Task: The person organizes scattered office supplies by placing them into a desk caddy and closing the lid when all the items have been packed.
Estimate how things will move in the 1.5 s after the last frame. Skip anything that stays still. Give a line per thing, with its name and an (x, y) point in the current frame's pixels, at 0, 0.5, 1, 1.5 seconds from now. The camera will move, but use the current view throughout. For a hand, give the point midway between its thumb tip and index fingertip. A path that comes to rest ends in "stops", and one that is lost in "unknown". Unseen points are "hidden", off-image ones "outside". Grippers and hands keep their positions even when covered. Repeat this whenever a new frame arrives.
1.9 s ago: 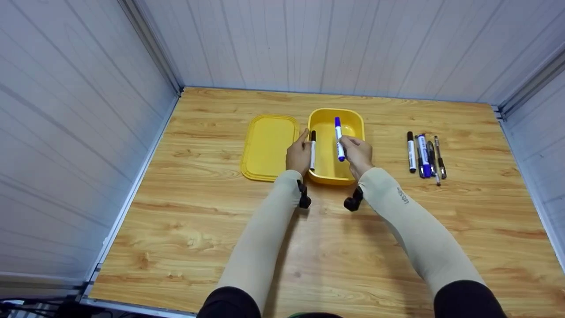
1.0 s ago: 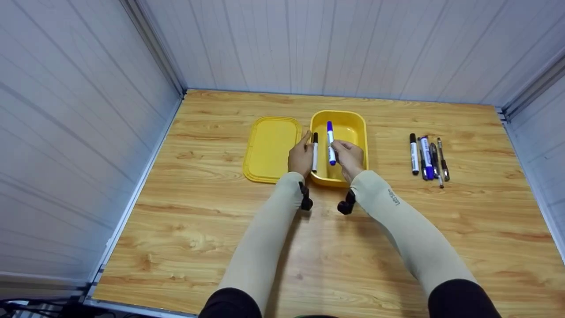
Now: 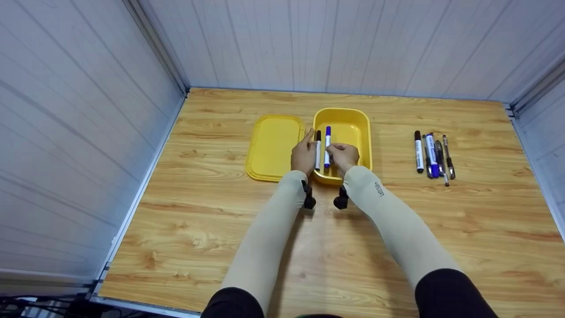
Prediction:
right hand: (325, 145) (321, 149) (321, 147) (339, 129)

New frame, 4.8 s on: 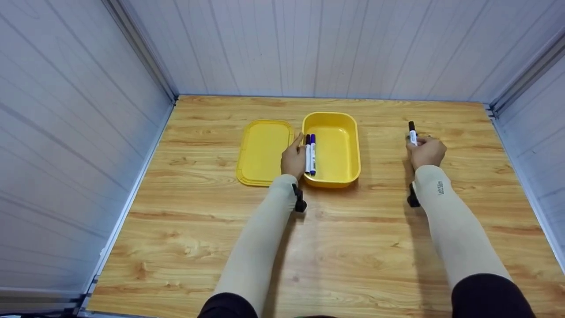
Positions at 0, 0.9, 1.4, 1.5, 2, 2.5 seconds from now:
white marker with black cap: (413, 141) (405, 140) (397, 140) (396, 140) (391, 139) (385, 141)
right hand: (407, 139) (402, 138) (396, 138) (395, 138) (389, 137) (382, 138)

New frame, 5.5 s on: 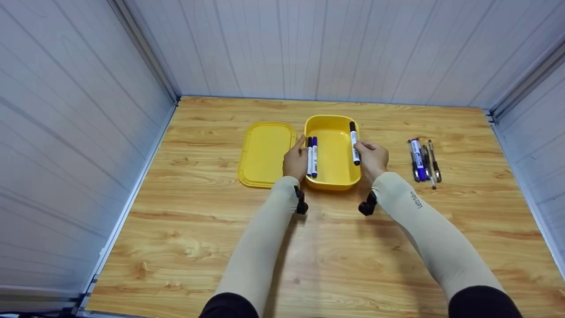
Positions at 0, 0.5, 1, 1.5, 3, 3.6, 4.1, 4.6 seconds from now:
white marker with black cap: (355, 143) (347, 143) (342, 143) (337, 144) (328, 151) (326, 152) (322, 155) (320, 157)
right hand: (352, 141) (345, 141) (340, 141) (335, 142) (326, 149) (323, 151) (321, 154) (318, 156)

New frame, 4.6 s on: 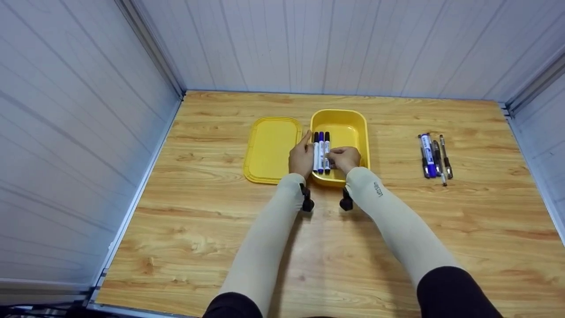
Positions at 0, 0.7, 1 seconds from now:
right hand: (325, 152) (325, 149) (336, 139)

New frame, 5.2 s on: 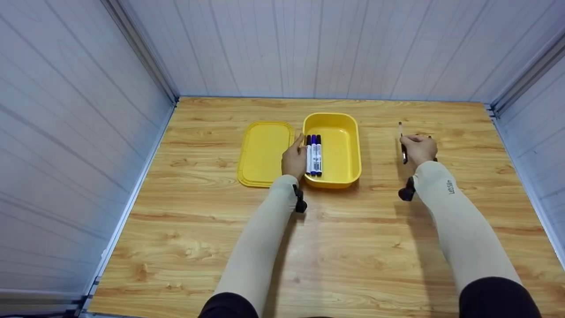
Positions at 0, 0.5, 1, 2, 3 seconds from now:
slim clear pen with black cap: (403, 143) (397, 142) (393, 142) (384, 139) (376, 140)
right hand: (397, 136) (395, 135) (391, 133) (382, 132) (374, 133)

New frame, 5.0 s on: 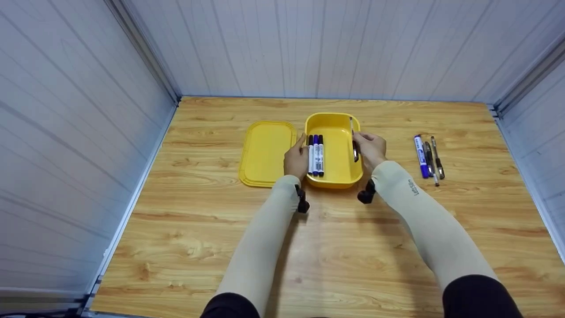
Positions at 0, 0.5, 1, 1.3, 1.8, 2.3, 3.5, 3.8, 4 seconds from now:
slim clear pen with black cap: (353, 140) (346, 139) (340, 141) (337, 143) (333, 145) (330, 149) (326, 156) stops
right hand: (349, 132) (343, 132) (337, 136) (333, 137) (330, 139) (326, 144) (321, 151) (322, 145) (328, 135)

